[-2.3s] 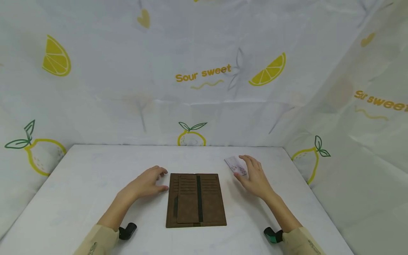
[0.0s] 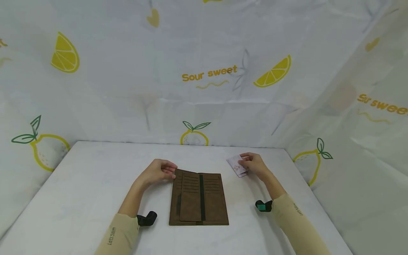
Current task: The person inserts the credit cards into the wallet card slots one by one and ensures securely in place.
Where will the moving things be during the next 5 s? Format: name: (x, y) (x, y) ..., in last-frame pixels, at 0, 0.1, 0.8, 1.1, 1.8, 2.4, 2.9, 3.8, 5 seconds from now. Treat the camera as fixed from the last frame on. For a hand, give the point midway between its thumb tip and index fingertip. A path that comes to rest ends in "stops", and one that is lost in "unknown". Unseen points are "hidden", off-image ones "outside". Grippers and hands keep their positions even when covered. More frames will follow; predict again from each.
pale pink floral card: (238, 165) (238, 165) (236, 164) (232, 165) (221, 170) (217, 175) (214, 181) (214, 184) (213, 191)
right hand: (245, 159) (246, 159) (244, 156) (241, 158) (232, 164) (228, 168) (224, 174) (223, 180) (224, 190)

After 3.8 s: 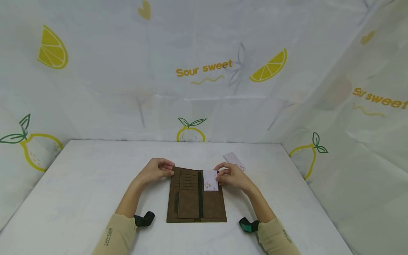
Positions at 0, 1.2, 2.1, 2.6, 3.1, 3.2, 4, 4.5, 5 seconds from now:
right hand: (220, 176) (221, 187) (232, 167) (242, 164) (243, 165) (243, 166) (244, 165) (244, 165) (241, 161)

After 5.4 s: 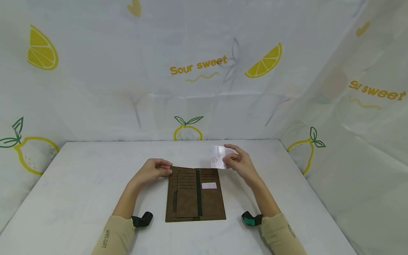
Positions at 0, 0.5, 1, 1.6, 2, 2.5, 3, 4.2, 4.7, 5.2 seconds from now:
pale pink floral card: (219, 157) (207, 164) (200, 162) (195, 166) (191, 172) (189, 176) (187, 178) (187, 183) stops
right hand: (229, 154) (219, 158) (213, 157) (207, 160) (203, 165) (199, 169) (197, 171) (197, 180) (196, 182) (197, 184)

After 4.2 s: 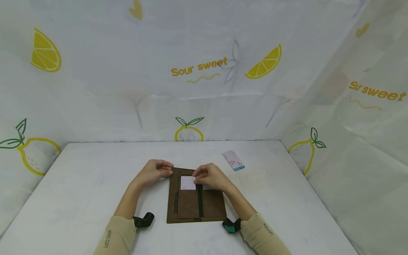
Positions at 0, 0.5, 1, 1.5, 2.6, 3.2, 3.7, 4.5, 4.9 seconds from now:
right hand: (198, 181) (197, 183) (198, 185) (197, 186) (220, 162) (236, 156) (238, 159) (240, 157) (241, 157)

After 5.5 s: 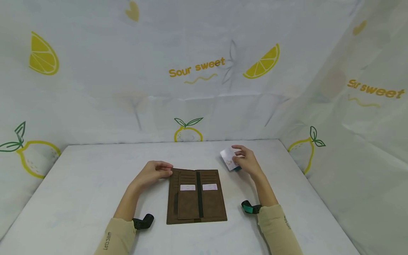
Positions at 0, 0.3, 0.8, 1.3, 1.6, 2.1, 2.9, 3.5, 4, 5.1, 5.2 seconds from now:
pale pink floral card: (229, 159) (227, 160) (222, 161) (220, 161) (216, 163) (213, 168) (208, 172) (209, 174) (209, 176) (209, 179) (209, 180)
right hand: (238, 153) (234, 153) (229, 157) (228, 154) (225, 156) (220, 160) (214, 164) (216, 167) (216, 170) (217, 175) (217, 176)

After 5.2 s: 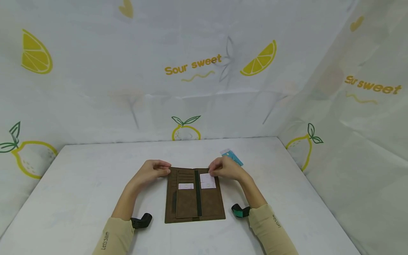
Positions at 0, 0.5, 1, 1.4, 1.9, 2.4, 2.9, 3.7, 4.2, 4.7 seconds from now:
right hand: (215, 175) (215, 177) (215, 178) (214, 175) (215, 169) (229, 155) (236, 156) (237, 157) (238, 155) (239, 152)

